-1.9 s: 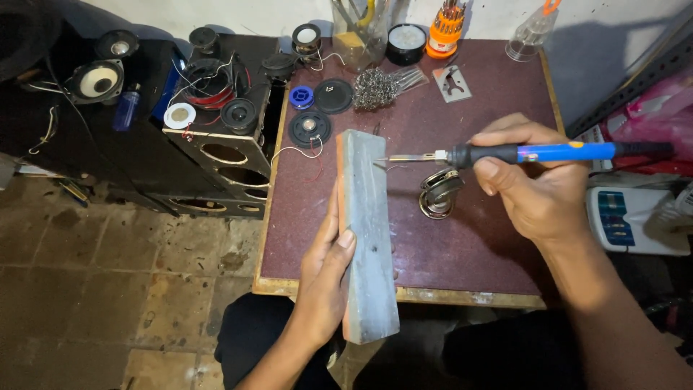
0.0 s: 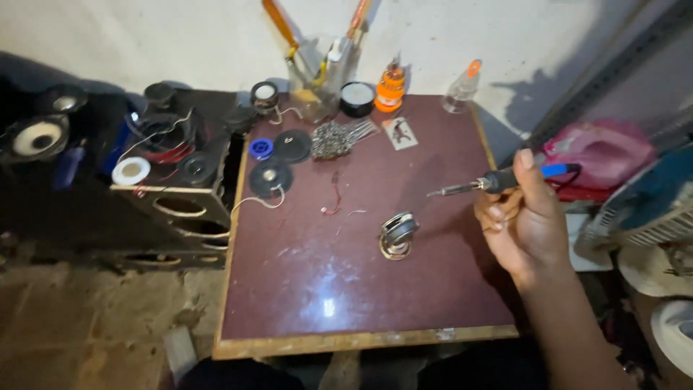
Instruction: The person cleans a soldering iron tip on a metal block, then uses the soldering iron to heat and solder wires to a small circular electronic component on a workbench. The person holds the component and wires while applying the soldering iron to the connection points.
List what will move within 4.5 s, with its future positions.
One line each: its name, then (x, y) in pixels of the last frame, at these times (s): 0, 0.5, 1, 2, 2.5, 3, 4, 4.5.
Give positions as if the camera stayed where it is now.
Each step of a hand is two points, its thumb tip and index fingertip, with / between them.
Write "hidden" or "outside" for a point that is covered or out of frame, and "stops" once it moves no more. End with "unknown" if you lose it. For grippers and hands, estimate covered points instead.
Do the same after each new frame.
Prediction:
blue-handled soldering iron: (504, 179) (509, 178) (498, 177) (505, 176) (497, 171) (495, 166) (472, 149) (456, 146)
short piece of solder wire: (356, 212) (356, 212) (356, 212) (375, 196) (387, 186) (400, 205) hidden hidden
right hand: (524, 155)/(512, 214) (538, 151)/(502, 187) (516, 152)/(512, 199) (520, 155)/(500, 174) (507, 165)/(493, 165) (509, 155)/(491, 160) (474, 131)/(465, 148) (456, 132)/(452, 148)

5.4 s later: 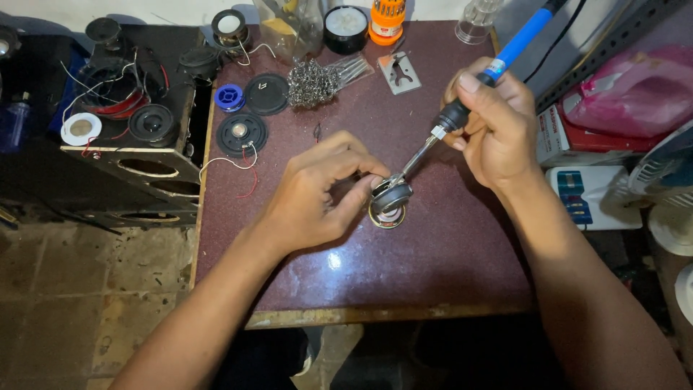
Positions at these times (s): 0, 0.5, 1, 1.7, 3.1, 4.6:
blue-handled soldering iron: (462, 105) (462, 109) (461, 109) (461, 110) (500, 145) (487, 141)
right hand: (462, 81)/(465, 97) (464, 86)/(466, 98) (463, 88)/(463, 98) (463, 84)/(464, 98) (511, 141)/(499, 135) (496, 131)/(487, 133)

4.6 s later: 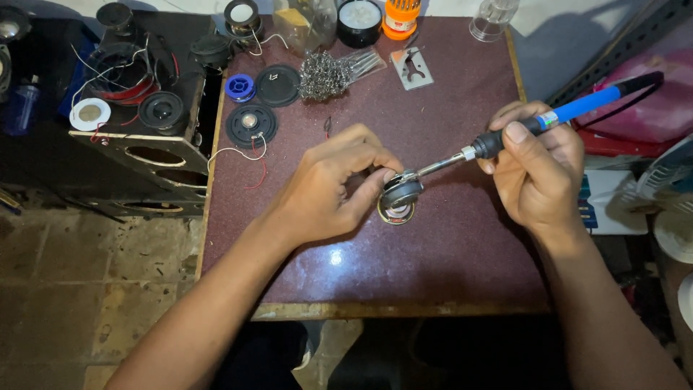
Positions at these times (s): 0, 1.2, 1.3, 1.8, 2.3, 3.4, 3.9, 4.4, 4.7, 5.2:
blue-handled soldering iron: (501, 139) (505, 133) (505, 134) (494, 136) (491, 135) (521, 123) (512, 123) (506, 123) stops
left hand: (388, 173)/(400, 172) (388, 175)/(401, 174) (388, 174)/(400, 173) (387, 175)/(400, 174) (386, 174)/(401, 173) (382, 152)/(391, 148) stops
right hand: (511, 128)/(501, 131) (519, 121)/(511, 127) (517, 122)/(508, 127) (502, 121)/(496, 127) (499, 120)/(489, 127) (536, 107)/(525, 120) (527, 108)/(514, 120) (521, 108)/(510, 121) stops

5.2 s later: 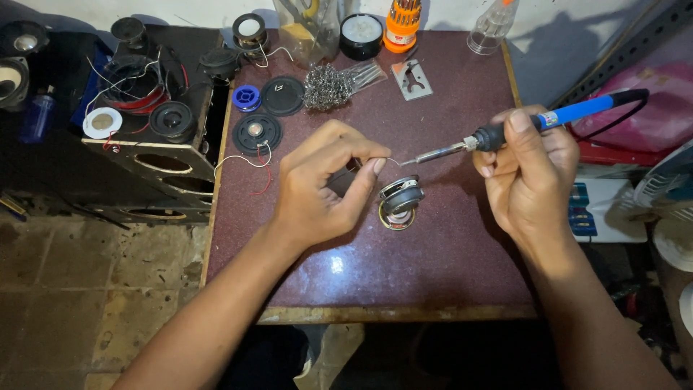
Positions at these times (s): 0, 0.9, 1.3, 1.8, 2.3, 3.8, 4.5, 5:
right hand: (516, 117)/(506, 129) (517, 118)/(507, 130) (514, 117)/(500, 128) (513, 117)/(501, 129) (518, 116)/(505, 129) (523, 106)/(522, 129) (520, 106)/(516, 128) (522, 105)/(522, 134)

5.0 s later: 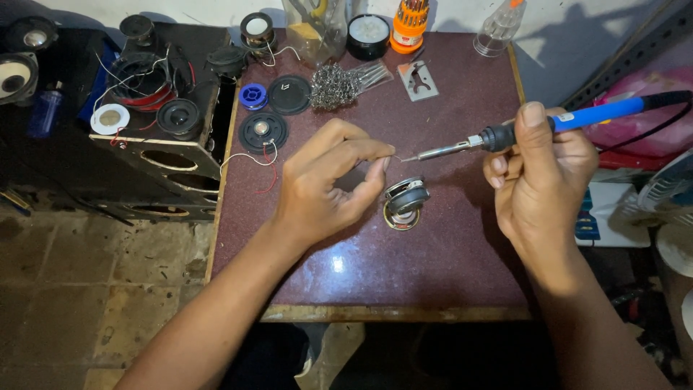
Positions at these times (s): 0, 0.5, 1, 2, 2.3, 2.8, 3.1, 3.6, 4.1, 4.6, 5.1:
blue-handled soldering iron: (512, 133) (513, 134) (526, 133) (548, 145) (545, 146) (550, 130) (540, 135) (529, 139) (546, 148) (538, 153) (528, 158)
short piece of solder wire: (395, 156) (396, 156) (401, 162) hidden hidden hidden hidden hidden (384, 167) (387, 168) (390, 170)
left hand: (383, 155)/(389, 152) (382, 156)/(390, 151) (390, 166)/(395, 159) (398, 181)/(404, 167) (392, 174)/(400, 173) (395, 186)/(405, 180) (395, 186)/(401, 180) (392, 179)/(399, 180) (374, 158)/(385, 157) (374, 153)/(376, 155) (379, 158)/(393, 150)
right hand: (530, 107)/(529, 137) (532, 107)/(528, 136) (547, 111)/(538, 137) (566, 125)/(544, 139) (564, 128)/(543, 141) (560, 124)/(543, 125) (547, 136)/(533, 125) (545, 131)/(527, 122) (565, 146)/(549, 130) (556, 150)/(539, 134) (551, 154)/(529, 139)

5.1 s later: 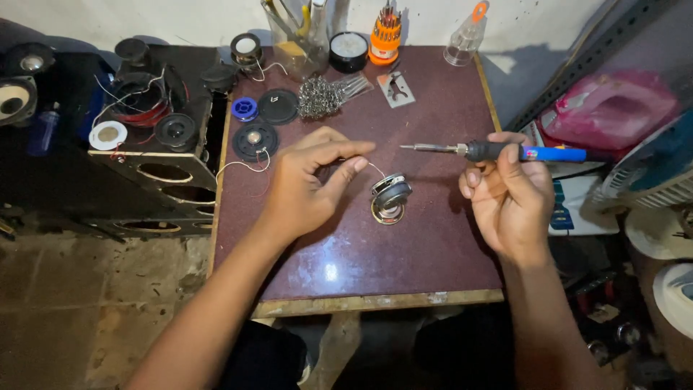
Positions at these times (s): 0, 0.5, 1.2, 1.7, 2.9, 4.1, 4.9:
blue-handled soldering iron: (494, 152) (500, 151) (497, 156) (492, 165) stops
left hand: (363, 157)/(375, 149) (364, 159)/(370, 158) (373, 173)/(375, 175) stops
right hand: (512, 146)/(494, 135) (517, 145)/(500, 135) (511, 149)/(498, 153) (500, 163)/(496, 156) stops

